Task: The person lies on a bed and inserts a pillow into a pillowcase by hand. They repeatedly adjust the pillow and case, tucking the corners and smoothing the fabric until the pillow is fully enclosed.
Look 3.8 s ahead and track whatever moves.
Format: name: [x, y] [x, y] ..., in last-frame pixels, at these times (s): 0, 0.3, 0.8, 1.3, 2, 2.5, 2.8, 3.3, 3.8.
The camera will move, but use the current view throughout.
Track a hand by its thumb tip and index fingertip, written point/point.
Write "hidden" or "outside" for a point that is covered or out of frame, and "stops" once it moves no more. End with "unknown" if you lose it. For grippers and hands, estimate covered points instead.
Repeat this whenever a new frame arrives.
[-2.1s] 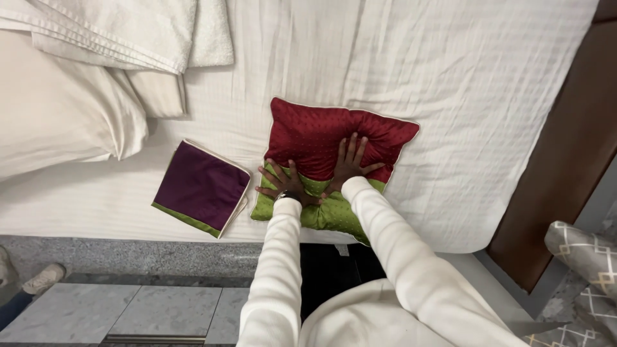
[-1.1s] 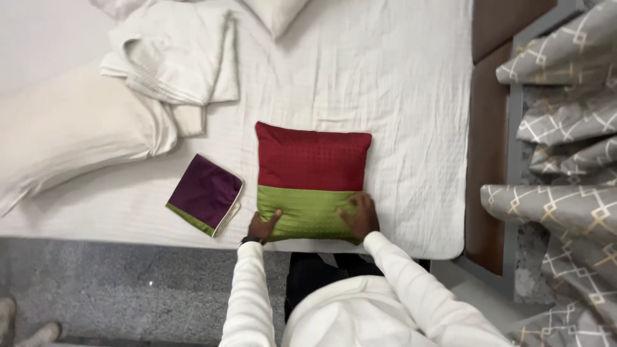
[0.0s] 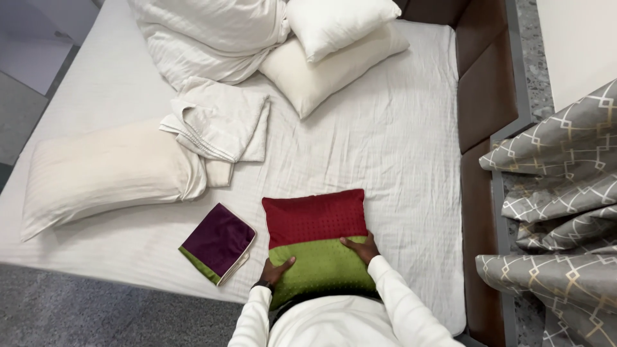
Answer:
red and green cushion: [318, 245] [345, 176] [364, 118] stops
white square pillow insert: [337, 19] [337, 19] [337, 19] [337, 19] [334, 38] [326, 192] [307, 193] [318, 208] [318, 208]
left hand: [295, 258]/[286, 249] [318, 199]/[307, 185] [312, 223]/[303, 206] [302, 169]/[294, 170] [317, 103]/[323, 113] [324, 242]/[319, 247] [313, 255]/[304, 260] [284, 248]/[279, 252] [234, 258]/[229, 245]
right hand: [340, 238]/[365, 224] [376, 183]/[402, 169] [347, 202]/[359, 183] [341, 155]/[371, 131] [344, 165]/[373, 139] [361, 149]/[365, 146] [337, 180]/[342, 177] [354, 227]/[354, 211] [359, 226]/[363, 203]

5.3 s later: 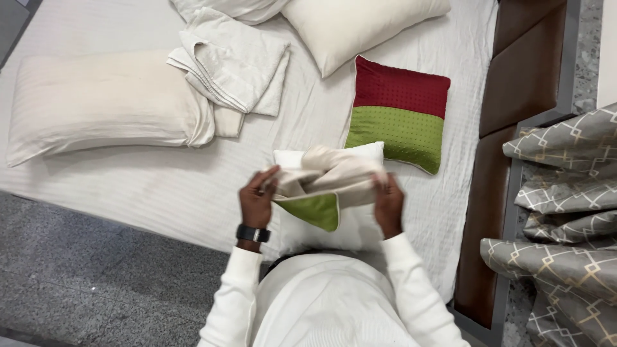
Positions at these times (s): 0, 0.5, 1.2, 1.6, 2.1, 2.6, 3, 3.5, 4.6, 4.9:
white square pillow insert: [333, 236] [333, 236] [333, 236] [333, 236] [333, 236] [333, 236] [333, 236] [335, 208] [343, 209] [409, 189]
purple, green and cream cushion cover: [323, 185] [334, 193] [328, 197] [336, 193] [336, 182] [299, 182] [309, 174] [304, 155] [301, 150] [302, 156]
left hand: [281, 183]/[279, 167] [287, 204]/[278, 186] [321, 224]/[332, 207] [343, 235]/[355, 205] [359, 221]/[345, 184] [283, 177]/[255, 159] [285, 177]/[270, 155] [321, 246]/[325, 212] [321, 199]/[309, 174] [318, 209]/[315, 193]
right hand: [374, 176]/[372, 174] [391, 192]/[406, 185] [359, 233]/[373, 213] [337, 239]/[356, 204] [340, 210]/[343, 184] [369, 202]/[371, 183] [378, 181]/[375, 175] [360, 221]/[382, 204] [384, 221]/[381, 214] [447, 215]/[449, 207]

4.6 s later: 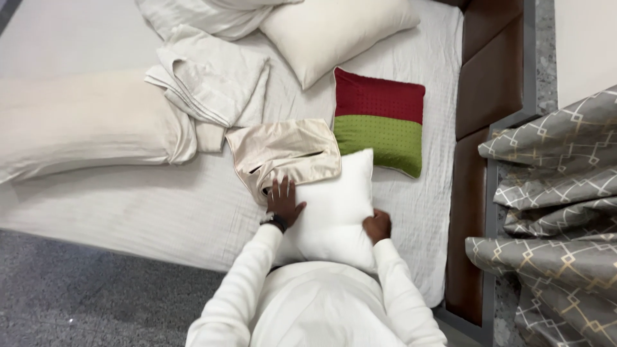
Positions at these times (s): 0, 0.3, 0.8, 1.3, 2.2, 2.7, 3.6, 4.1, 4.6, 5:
white square pillow insert: [328, 212] [389, 187] [383, 217] [390, 205] [393, 195] [400, 186] [380, 199] [342, 199] [345, 199] [352, 202]
purple, green and cream cushion cover: [283, 156] [285, 162] [289, 161] [293, 173] [291, 184] [298, 184] [289, 181] [280, 177] [278, 179] [281, 182]
left hand: [305, 203]/[292, 179] [303, 214]/[299, 198] [288, 198]/[279, 190] [299, 235]/[295, 237] [284, 204]/[273, 186] [281, 195]/[271, 187] [267, 180]/[266, 188] [280, 183]/[278, 193] [274, 218]/[272, 196] [267, 204]/[268, 191]
right hand: [368, 222]/[365, 215] [427, 210]/[428, 202] [405, 242]/[407, 244] [429, 225]/[429, 224] [431, 214]/[435, 208] [423, 195]/[451, 185] [405, 211]/[418, 209] [338, 236]/[339, 218] [333, 252]/[336, 211] [352, 224]/[351, 212]

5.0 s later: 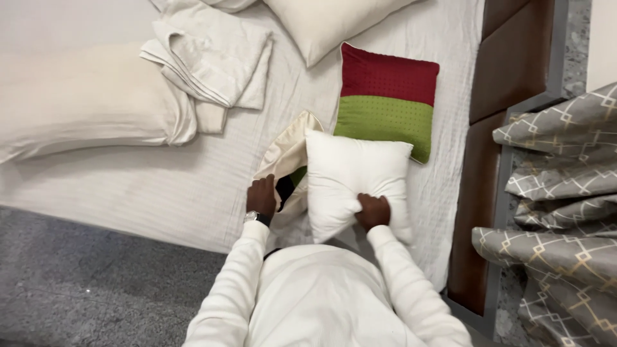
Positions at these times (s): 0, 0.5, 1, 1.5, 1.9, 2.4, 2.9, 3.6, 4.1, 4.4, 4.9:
white square pillow insert: [358, 188] [357, 220] [365, 191] [353, 194] [349, 195] [347, 188] [332, 198] [368, 192] [357, 192] [352, 192] [339, 185]
purple, green and cream cushion cover: [285, 166] [301, 152] [305, 155] [296, 158] [292, 159] [295, 158] [292, 154] [299, 176] [304, 153] [298, 155] [292, 149]
left hand: [271, 188]/[272, 175] [304, 166]/[299, 165] [307, 170]/[304, 170] [303, 193]/[299, 190] [292, 205]/[279, 196] [283, 205]/[271, 193] [297, 208]/[287, 197] [317, 208]/[290, 190] [301, 182]/[296, 180] [304, 177]/[298, 181] [290, 197]/[270, 178]
right hand: [357, 210]/[357, 197] [389, 208]/[385, 206] [405, 200]/[402, 190] [325, 238]/[320, 221] [333, 235]/[319, 204] [336, 202]/[341, 198] [308, 223]/[314, 208] [342, 169]/[336, 155] [314, 190]/[312, 176] [313, 201]/[311, 186] [294, 209]/[289, 192]

